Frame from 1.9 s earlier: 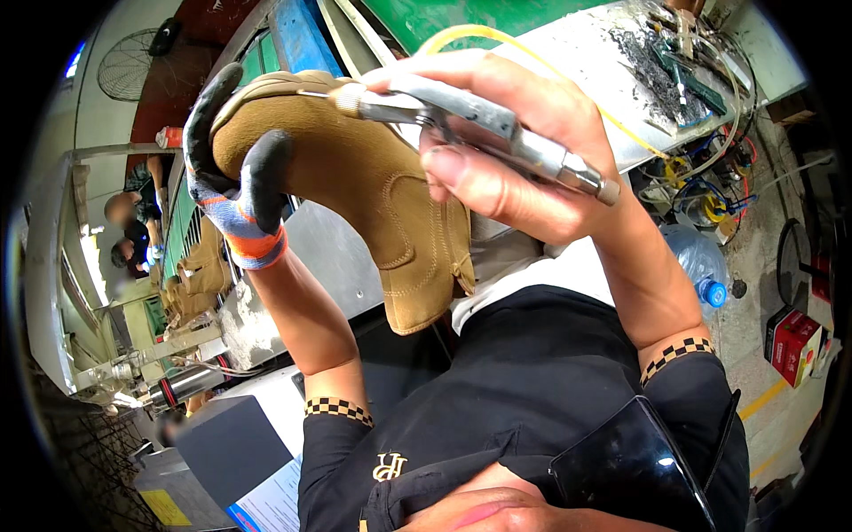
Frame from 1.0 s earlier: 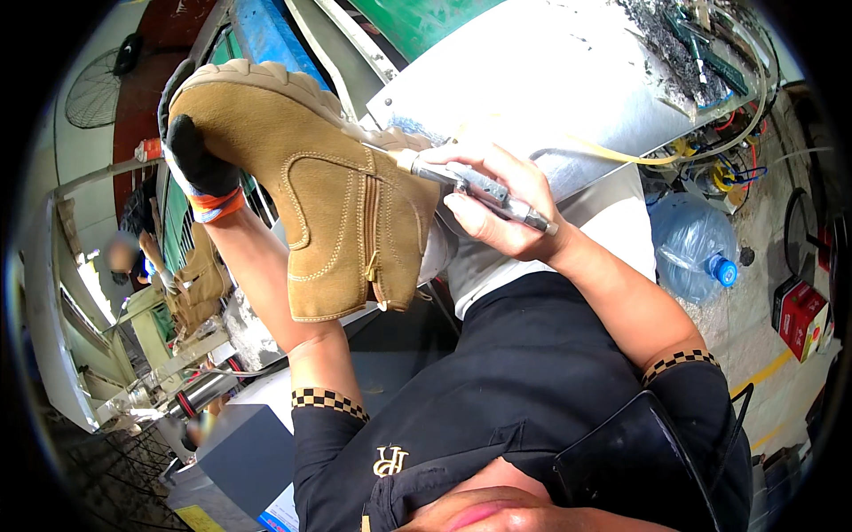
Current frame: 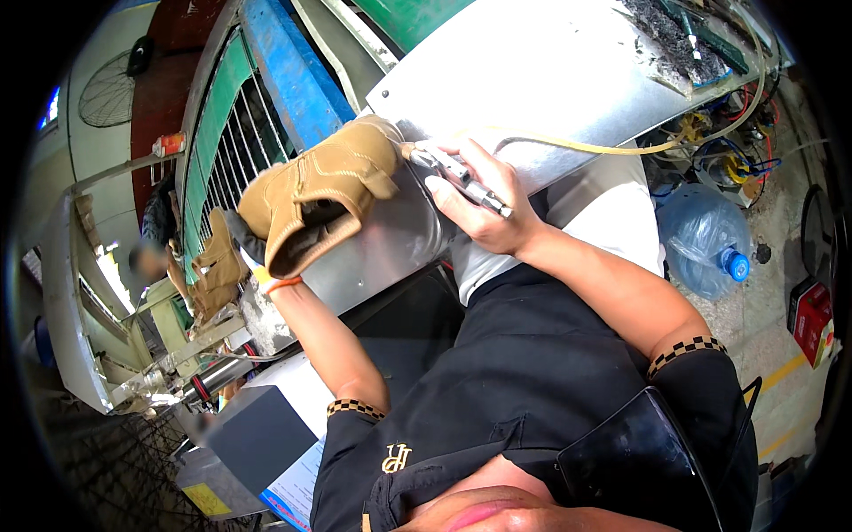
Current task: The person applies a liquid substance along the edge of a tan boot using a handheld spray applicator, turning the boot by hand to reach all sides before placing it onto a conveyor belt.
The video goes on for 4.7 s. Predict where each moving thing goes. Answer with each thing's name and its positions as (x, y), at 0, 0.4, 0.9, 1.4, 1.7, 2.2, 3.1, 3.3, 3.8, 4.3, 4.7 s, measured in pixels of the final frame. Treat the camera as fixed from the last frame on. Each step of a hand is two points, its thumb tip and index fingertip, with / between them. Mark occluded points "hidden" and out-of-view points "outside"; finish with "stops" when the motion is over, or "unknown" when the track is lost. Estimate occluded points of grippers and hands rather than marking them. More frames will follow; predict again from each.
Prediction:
metal spray applicator with yellow hose: (453, 173) (424, 178) (430, 217) (464, 236) (498, 208) (520, 214) (454, 334) (416, 314) (455, 39) (496, 33) (506, 36)
tan suede boot: (319, 189) (318, 203) (338, 207) (350, 206) (362, 225) (363, 238) (330, 312) (336, 302) (322, 163) outside hidden
left hand: (228, 214)/(270, 177) (286, 276)/(305, 257) (341, 294)/(388, 278) (364, 282)/(440, 269) (397, 256)/(491, 244) (393, 187)/(506, 160) (302, 316)/(278, 287) (309, 311)/(296, 285) (279, 212)/(260, 194) outside (338, 65)/(343, 51)
right hand: (435, 183)/(423, 151) (404, 187)/(398, 156) (414, 226)/(406, 189) (448, 246)/(430, 211) (474, 229)/(462, 205) (496, 228)/(489, 189) (490, 501)/(269, 221) outside/(213, 201) (415, 82)/outside (481, 44)/(489, 8) (487, 51)/(490, 19)

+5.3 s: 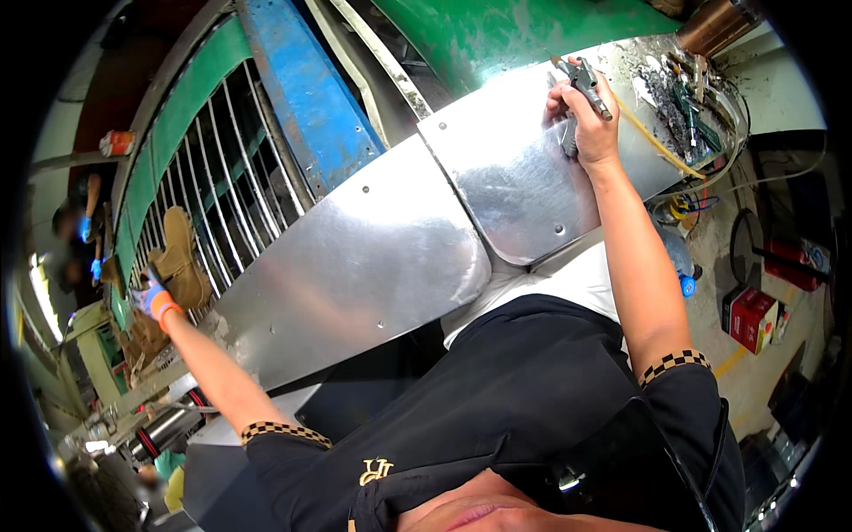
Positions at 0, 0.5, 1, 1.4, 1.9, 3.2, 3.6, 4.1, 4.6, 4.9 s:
metal spray applicator with yellow hose: (583, 88) (582, 90) (578, 86) (668, 137) (627, 224) (528, 231) (524, 231) (480, 219) (467, 250) (491, 259)
tan suede boot: (176, 263) (178, 260) (327, 283) (373, 279) (407, 238) (363, 203) (334, 219) (293, 220) (322, 239) (357, 226)
left hand: (148, 262)/(128, 290) (167, 272)/(157, 283) (360, 352)/(349, 335) (416, 271)/(414, 205) (316, 211)/(240, 122) (229, 144)/(294, 92) (214, 170)/(256, 127) (241, 277)/(255, 249) (341, 330)/(368, 317) (381, 311)/(421, 296)
right hand: (565, 87)/(569, 64) (567, 90)/(568, 65) (567, 89)/(566, 65) (660, 135)/(669, 111) (602, 250)/(596, 187) (516, 247)/(497, 203) (514, 243)/(496, 208) (464, 226)/(456, 193) (456, 258)/(444, 224) (483, 269)/(466, 238)

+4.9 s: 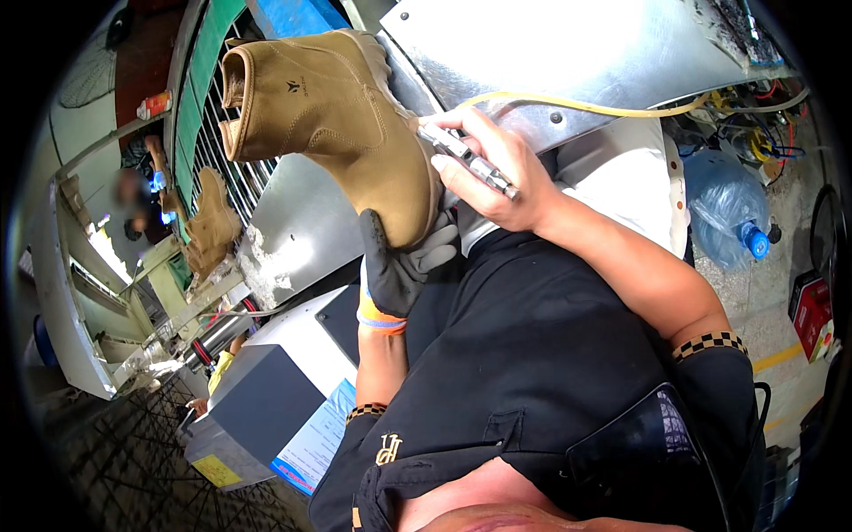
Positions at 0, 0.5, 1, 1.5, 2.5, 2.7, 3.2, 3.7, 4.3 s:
metal spray applicator with yellow hose: (463, 154) (547, 166) (552, 130) (559, 153) outside outside outside outside outside
tan suede boot: (346, 130) (360, 139) (366, 156) (361, 162) outside hidden hidden hidden hidden
tan suede boot: (212, 221) (212, 221) (212, 221) (212, 221) (212, 221) (212, 221) (212, 221) (226, 200) (217, 196)
left hand: (359, 214)/(418, 197) (406, 177)/(511, 183) (413, 99)/(537, 89) (476, 178)/(497, 141) unknown
right hand: (448, 166)/(431, 130) (519, 176)/(506, 137) (517, 137)/(511, 94) (543, 174)/(528, 127) outside outside outside unknown

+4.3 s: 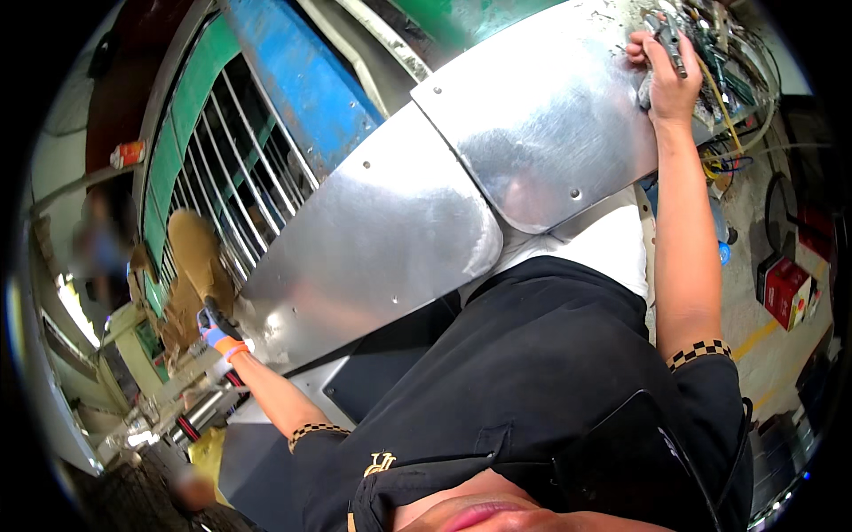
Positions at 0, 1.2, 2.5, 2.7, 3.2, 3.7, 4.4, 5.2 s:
metal spray applicator with yellow hose: (666, 45) (693, 108) (516, 154) (518, 173) (524, 189) (481, 177) (480, 218) (573, 214)
tan suede boot: (200, 263) (307, 318) (375, 165) (382, 172) (350, 198) (314, 199) (354, 208) (401, 234)
left hand: (205, 302)/(214, 306) (207, 386)/(154, 336) (200, 115)/(203, 56) (199, 137)/(263, 54) (198, 183)/(243, 120) (268, 275)/(279, 249) (381, 311)/(419, 285) (457, 253)/(528, 231)
right hand: (649, 38)/(648, 23) (678, 101)/(679, 75) (494, 173)/(467, 117) (501, 193)/(473, 144) (510, 207)/(491, 167) (459, 188)/(449, 154) (467, 230)/(458, 189) (554, 238)/(536, 217)

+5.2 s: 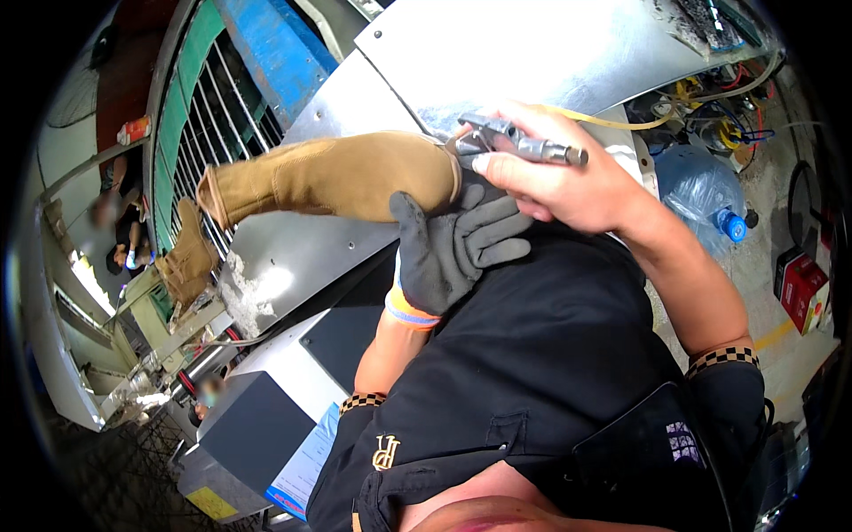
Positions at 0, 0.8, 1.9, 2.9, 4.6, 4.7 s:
metal spray applicator with yellow hose: (513, 141) (492, 192) outside outside outside outside
tan suede boot: (339, 176) (336, 189) outside hidden hidden hidden
tan suede boot: (189, 253) (189, 253) (189, 253) (189, 253) (295, 193) (298, 195)
left hand: (384, 190)/(486, 172) (385, 135)/(491, 114) (198, 10)/outside (212, 197)/(196, 199) (309, 167)/(249, 118) (316, 152)/(266, 100)
right hand: (485, 167)/(470, 146) (480, 207)/(469, 142) outside outside outside outside

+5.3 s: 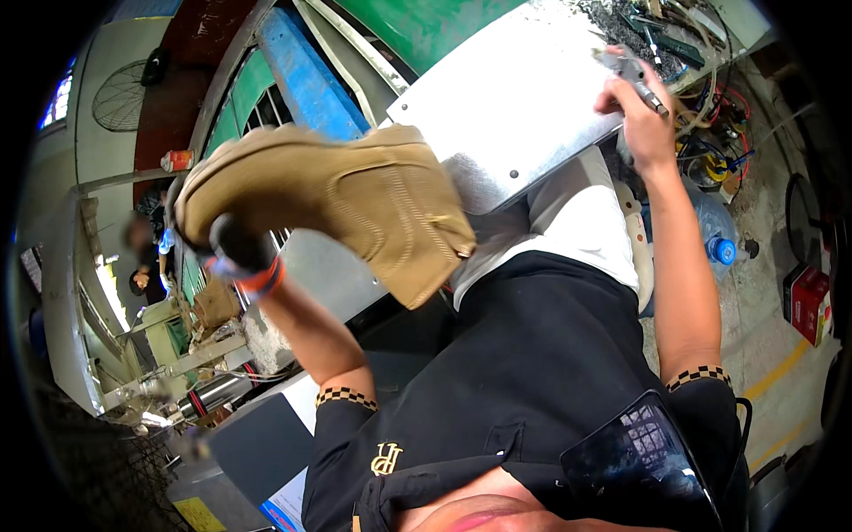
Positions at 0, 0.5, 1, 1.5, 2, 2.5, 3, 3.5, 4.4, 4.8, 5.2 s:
metal spray applicator with yellow hose: (634, 77) (368, 76) (432, 98) (494, 159) (485, 169) (444, 173) (450, 200) (485, 212) (551, 171) (546, 218) (572, 195)
tan suede boot: (339, 199) (367, 157) (356, 149) (353, 163) (340, 180) (334, 202) (361, 207) (381, 184) (401, 188) stops
left hand: (229, 204)/(190, 169) (272, 105)/(245, 71) (251, 99)/(259, 65) (238, 108)/(271, 80) (250, 170)/(288, 138) (297, 263)/(314, 248) (356, 286)/(388, 280) (390, 256)/(451, 252) (444, 189)/(539, 196) (449, 160)/(542, 163) (493, 254)/(486, 202)
right hand: (610, 79)/(608, 53) (343, 110)/(314, 64) (414, 121)/(386, 80) (481, 174)/(459, 140) (473, 179)/(459, 146) (432, 180)/(423, 146) (442, 206)/(430, 163) (474, 219)/(457, 184) (526, 184)/(515, 171) (532, 229)/(527, 177) (559, 211)/(546, 175)

